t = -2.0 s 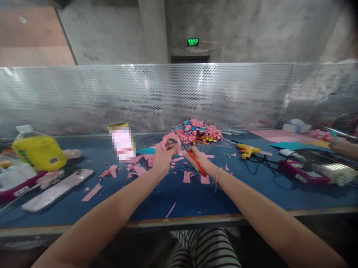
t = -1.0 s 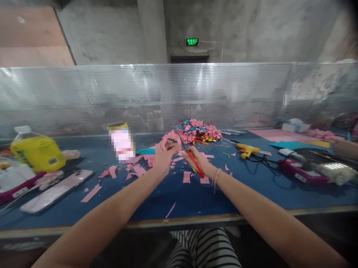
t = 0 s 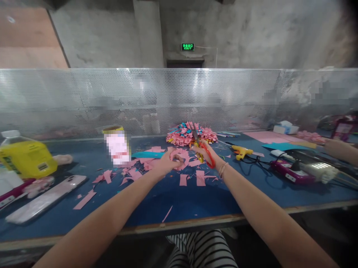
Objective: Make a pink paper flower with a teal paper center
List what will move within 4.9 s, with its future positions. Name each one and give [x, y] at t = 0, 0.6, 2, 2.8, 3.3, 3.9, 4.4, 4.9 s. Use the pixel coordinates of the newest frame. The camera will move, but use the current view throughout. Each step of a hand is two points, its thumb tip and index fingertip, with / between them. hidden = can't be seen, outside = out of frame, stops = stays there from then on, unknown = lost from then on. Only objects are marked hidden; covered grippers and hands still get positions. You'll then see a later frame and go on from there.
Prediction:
pink paper ring: [179, 158] [180, 150] [167, 147] [171, 147] [182, 153] [165, 141] [168, 141] [169, 141]
red and yellow scissors: [200, 145] [196, 146] [185, 155] [202, 142] [193, 148] [192, 150] [187, 154] [187, 153]
left hand: [184, 165]/[181, 153] [185, 157]/[179, 151] [178, 151]/[171, 151] [177, 155]/[172, 149] [181, 160]/[177, 152] [172, 147]/[166, 149] [175, 148]/[169, 149] [177, 149]/[171, 150]
right hand: [192, 147]/[197, 147] [186, 150]/[195, 146] [179, 157]/[184, 158] [194, 141]/[198, 145] [185, 153]/[192, 152] [185, 152]/[191, 152] [180, 155]/[186, 157] [183, 154]/[186, 158]

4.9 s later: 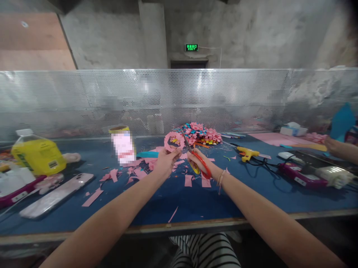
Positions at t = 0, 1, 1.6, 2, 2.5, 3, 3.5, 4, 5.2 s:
pink paper ring: [174, 141] [176, 143] [175, 143] [175, 143] [175, 144] [177, 145] [181, 147] [185, 150] [187, 152]
red and yellow scissors: [192, 153] [194, 153] [193, 154] [193, 154] [194, 152] [200, 153] [199, 162] [200, 168] [200, 168]
left hand: [182, 149]/[176, 150] [185, 151]/[178, 152] [183, 150]/[176, 151] [182, 150]/[176, 150] [183, 151]/[176, 151] [184, 152]/[178, 150] [184, 157]/[180, 150] [186, 160]/[182, 153] [182, 151]/[180, 151]
right hand: [188, 154]/[191, 159] [189, 154]/[192, 158] [187, 154]/[192, 156] [186, 155]/[192, 157] [189, 153]/[194, 155] [194, 155]/[201, 152] [200, 159]/[200, 159] [192, 155]/[193, 154] [194, 155]/[196, 150]

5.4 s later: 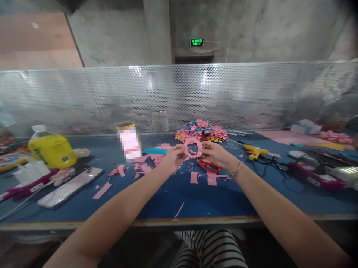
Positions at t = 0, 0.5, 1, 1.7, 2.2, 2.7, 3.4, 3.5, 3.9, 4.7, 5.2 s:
pink paper ring: [193, 148] [194, 149] [194, 151] [194, 152] [196, 150] [195, 150] [202, 145] [195, 159] [184, 172] stops
teal paper strip: [157, 151] [157, 151] [157, 151] [157, 151] [157, 151] [157, 151] [157, 151] [157, 151] [166, 153] [170, 156] [171, 153]
left hand: [186, 148]/[184, 147] [188, 148]/[184, 147] [189, 149]/[186, 148] [189, 148]/[187, 149] [190, 147]/[188, 150] [190, 150]/[187, 152] [177, 144]/[177, 142] [169, 141]/[169, 139] [170, 157]/[169, 155] [172, 159]/[174, 159] [170, 152]/[172, 155]
right hand: [200, 151]/[202, 146] [200, 150]/[202, 146] [199, 150]/[201, 147] [200, 151]/[201, 148] [200, 150]/[202, 147] [201, 147]/[201, 146] [200, 151]/[200, 148] [198, 157]/[198, 154] [202, 163]/[201, 164] [202, 166]/[201, 165] [204, 168]/[201, 163]

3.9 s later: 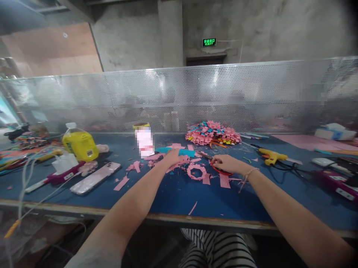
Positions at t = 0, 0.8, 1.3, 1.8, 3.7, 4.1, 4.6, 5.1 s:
teal paper strip: [179, 152] [183, 155] [185, 152] [185, 148] [184, 149] [182, 151] stops
left hand: [181, 156]/[180, 154] [183, 158]/[185, 158] [182, 151]/[183, 154] [179, 151]/[181, 148] [184, 156]/[189, 156] [185, 157]/[189, 159] [199, 166]/[198, 162] [199, 161]/[197, 162]
right hand: [214, 164]/[213, 165] [214, 167]/[212, 166] [215, 169]/[212, 164] [214, 162]/[214, 161] [224, 139]/[224, 137] [212, 155]/[208, 155] [215, 160]/[209, 162] [212, 158]/[207, 159]

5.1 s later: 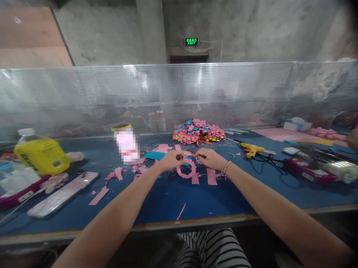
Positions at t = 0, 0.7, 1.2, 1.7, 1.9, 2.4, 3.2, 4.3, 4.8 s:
pink paper ring: [186, 168] [192, 151] [178, 178] stops
red and yellow scissors: [204, 160] [204, 160] [205, 159] [209, 159] [214, 149] [213, 142] [226, 135] [227, 137] [207, 151]
teal paper strip: [158, 156] [158, 156] [174, 158] [159, 128] [169, 132] [191, 145] [185, 152] [175, 169] [176, 162]
left hand: [187, 162]/[184, 162] [177, 148]/[177, 149] [174, 159]/[171, 158] [160, 134]/[156, 133] [167, 136]/[167, 136] [184, 149]/[178, 148] [183, 149]/[182, 153] [180, 154]/[178, 157] [174, 145]/[172, 151]
right hand: [199, 157]/[195, 159] [198, 149]/[199, 150] [205, 157]/[208, 155] [210, 157]/[213, 159] [207, 149]/[212, 152] [200, 148]/[208, 147] [212, 139]/[220, 139] [212, 141]/[217, 140] [198, 150]/[202, 152]

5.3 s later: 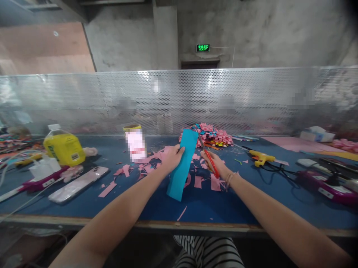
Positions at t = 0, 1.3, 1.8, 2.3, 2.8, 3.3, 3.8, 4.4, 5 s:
teal paper strip: [183, 165] [182, 168] [185, 170] [185, 171] [187, 171] [186, 170] [186, 171] [185, 169] [180, 166]
left hand: [185, 147]/[185, 152] [183, 146]/[185, 148] [187, 148]/[188, 151] [186, 147]/[188, 151] [187, 146]/[188, 150] [186, 146]/[187, 150] [187, 147]/[189, 149] [185, 147]/[180, 136] [179, 147]/[171, 137]

